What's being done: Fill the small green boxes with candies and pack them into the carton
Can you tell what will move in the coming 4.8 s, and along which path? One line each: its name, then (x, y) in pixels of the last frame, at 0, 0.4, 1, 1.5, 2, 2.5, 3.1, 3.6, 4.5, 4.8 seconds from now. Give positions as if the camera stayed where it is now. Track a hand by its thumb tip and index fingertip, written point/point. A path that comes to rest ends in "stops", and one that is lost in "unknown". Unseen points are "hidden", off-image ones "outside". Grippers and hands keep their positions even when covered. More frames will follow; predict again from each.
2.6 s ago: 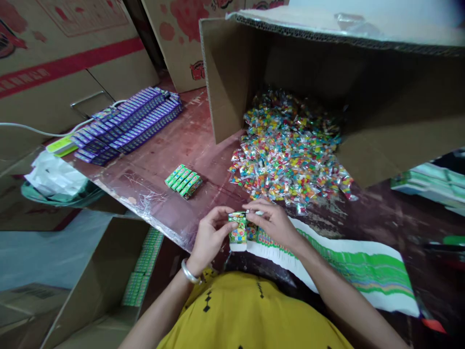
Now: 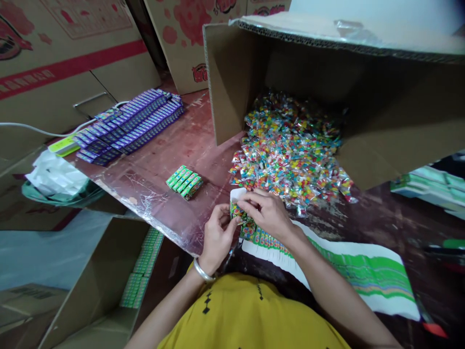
small green candy box: (238, 209) (241, 213) (241, 221) (240, 222) (233, 213) (198, 185) (197, 191) stops
small green candy box: hidden hidden hidden hidden hidden (249, 228) (252, 226) (248, 228) (246, 217) (249, 222)
left hand: (241, 218)/(235, 210) (245, 221)/(238, 205) (243, 221)/(232, 207) (241, 222)/(237, 205) (232, 213)/(228, 213) (221, 205)/(210, 194) (252, 235)/(244, 223) (250, 238)/(256, 219) (246, 220)/(236, 204) (247, 225)/(245, 206)
right hand: (242, 204)/(240, 204) (248, 208)/(245, 203) (241, 207)/(244, 207) (243, 207)/(244, 212) (232, 229)/(233, 195) (269, 202)/(265, 198) (262, 208)/(259, 210) (264, 215)/(257, 198) (255, 214)/(253, 206) (252, 216)/(250, 203)

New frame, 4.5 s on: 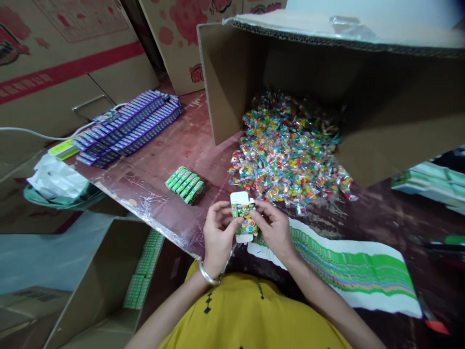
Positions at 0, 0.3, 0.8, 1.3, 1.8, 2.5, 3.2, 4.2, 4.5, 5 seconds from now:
small green candy box: (243, 217) (247, 222) (246, 227) (244, 230) (242, 229) (243, 207) (248, 212) (248, 222) (247, 223) (239, 217)
left hand: (244, 220)/(234, 205) (245, 225)/(242, 206) (244, 224)/(236, 209) (241, 224)/(236, 211) (241, 221)/(237, 212) (242, 219)/(242, 213) (247, 218)/(244, 207) (247, 219)/(238, 205) (247, 221)/(239, 206) (240, 217)/(236, 201)
right hand: (252, 214)/(251, 206) (250, 216)/(248, 203) (251, 212)/(252, 209) (247, 209)/(250, 212) (258, 210)/(254, 208) (292, 183)/(289, 180) (254, 205)/(251, 196) (249, 207)/(252, 204) (246, 206)/(251, 205) (239, 232)/(238, 199)

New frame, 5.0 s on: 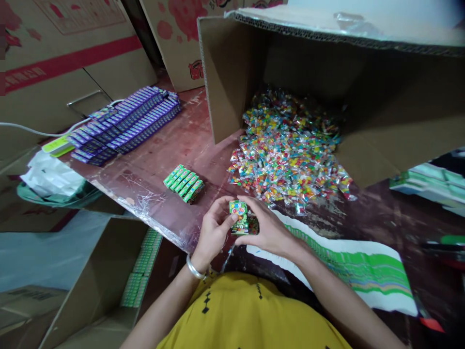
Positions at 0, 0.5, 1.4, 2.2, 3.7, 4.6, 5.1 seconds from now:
small green candy box: (239, 217) (205, 197) (198, 194) stops
small green candy box: hidden (251, 228) (251, 228) (253, 228) (253, 234) (251, 243) (242, 222)
left hand: (240, 216)/(235, 201) (210, 199)/(205, 196) (251, 240)/(243, 218) (252, 239)/(245, 230) (258, 249)/(265, 227) (251, 259)/(260, 245) (244, 223)/(248, 225)
right hand: (239, 232)/(238, 199) (237, 225)/(242, 188) (259, 213)/(257, 213) (262, 211)/(259, 213) (260, 235)/(263, 235) (257, 249)/(258, 250) (255, 230)/(252, 225)

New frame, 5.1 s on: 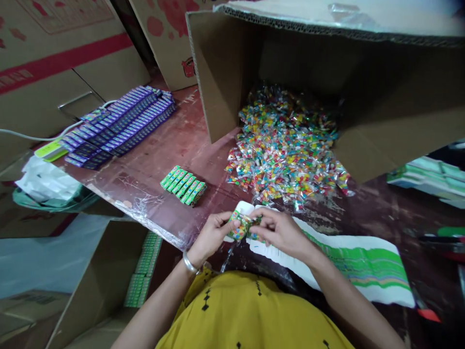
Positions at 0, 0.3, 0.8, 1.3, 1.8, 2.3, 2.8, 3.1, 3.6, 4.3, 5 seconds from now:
small green candy box: (240, 222) (241, 218) (247, 225) (246, 228) (247, 230) (244, 233) (239, 222) (236, 209) (245, 214) (239, 209) (244, 224)
wrapped colorful candy: hidden hidden hidden hidden hidden hidden hidden (277, 178) (251, 197) hidden hidden
left hand: (243, 223)/(247, 224) (242, 217)/(238, 209) (246, 223)/(243, 205) (247, 224)/(243, 210) (246, 226)/(241, 210) (243, 226)/(243, 212) (232, 216)/(224, 207) (232, 218)/(230, 208) (247, 228)/(248, 213) (243, 220)/(235, 199) (245, 222)/(234, 207)
right hand: (254, 230)/(251, 225) (253, 214)/(252, 218) (253, 215)/(249, 205) (254, 211)/(252, 209) (249, 209)/(253, 212) (247, 217)/(247, 219) (271, 196)/(263, 193) (275, 183)/(272, 177) (257, 193)/(255, 196) (249, 203)/(242, 195) (249, 207)/(252, 202)

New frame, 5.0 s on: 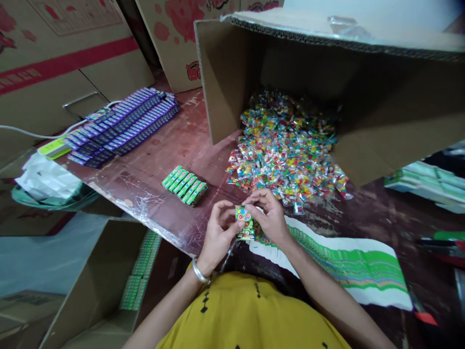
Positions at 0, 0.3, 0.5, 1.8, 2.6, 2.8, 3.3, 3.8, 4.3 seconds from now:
small green candy box: (244, 222) (242, 221) (244, 222) (205, 191) (202, 197) stops
small green candy box: hidden hidden hidden (254, 227) (256, 227) (255, 231) (251, 230) (247, 217) (250, 221)
left hand: (245, 222)/(234, 207) (244, 222)/(236, 206) (244, 223)/(237, 203) (217, 202)/(207, 190) (254, 230)/(249, 230) (255, 238)/(257, 223) (252, 236)/(259, 219) (246, 219)/(238, 204) (247, 222)/(241, 202)
right hand: (249, 206)/(252, 202) (243, 209)/(244, 206) (245, 206)/(246, 208) (271, 205)/(268, 207) (270, 206)/(268, 208) (267, 206)/(265, 208) (257, 228)/(257, 226) (253, 211)/(252, 203) (252, 211)/(251, 201)

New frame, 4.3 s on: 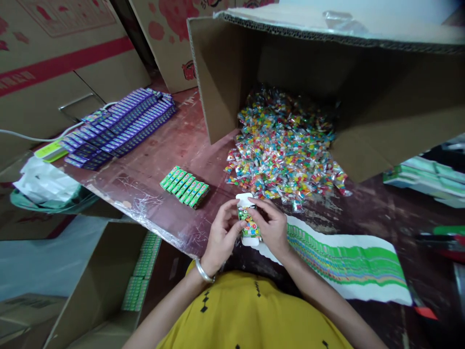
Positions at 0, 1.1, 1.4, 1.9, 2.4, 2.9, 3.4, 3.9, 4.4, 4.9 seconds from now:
small green candy box: (248, 220) (245, 224) (244, 226) (238, 218) (235, 207) (244, 212) (246, 211) (244, 220) (242, 221) (237, 217)
wrapped colorful candy: hidden hidden hidden (268, 195) (278, 178) hidden hidden hidden hidden hidden
left hand: (245, 222)/(240, 201) (242, 221)/(236, 208) (241, 221)/(239, 204) (229, 213)/(221, 207) (235, 219)/(234, 211) (244, 220)/(246, 211) (246, 222)/(237, 198) (244, 221)/(237, 207) (242, 223)/(233, 206) (237, 218)/(232, 203)
right hand: (251, 210)/(249, 200) (246, 206)/(249, 208) (247, 207)/(249, 213) (270, 199)/(264, 193) (275, 182)/(276, 180) (251, 198)/(249, 203) (253, 204)/(247, 196) (250, 206)/(249, 202) (243, 205)/(245, 205) (240, 236)/(236, 201)

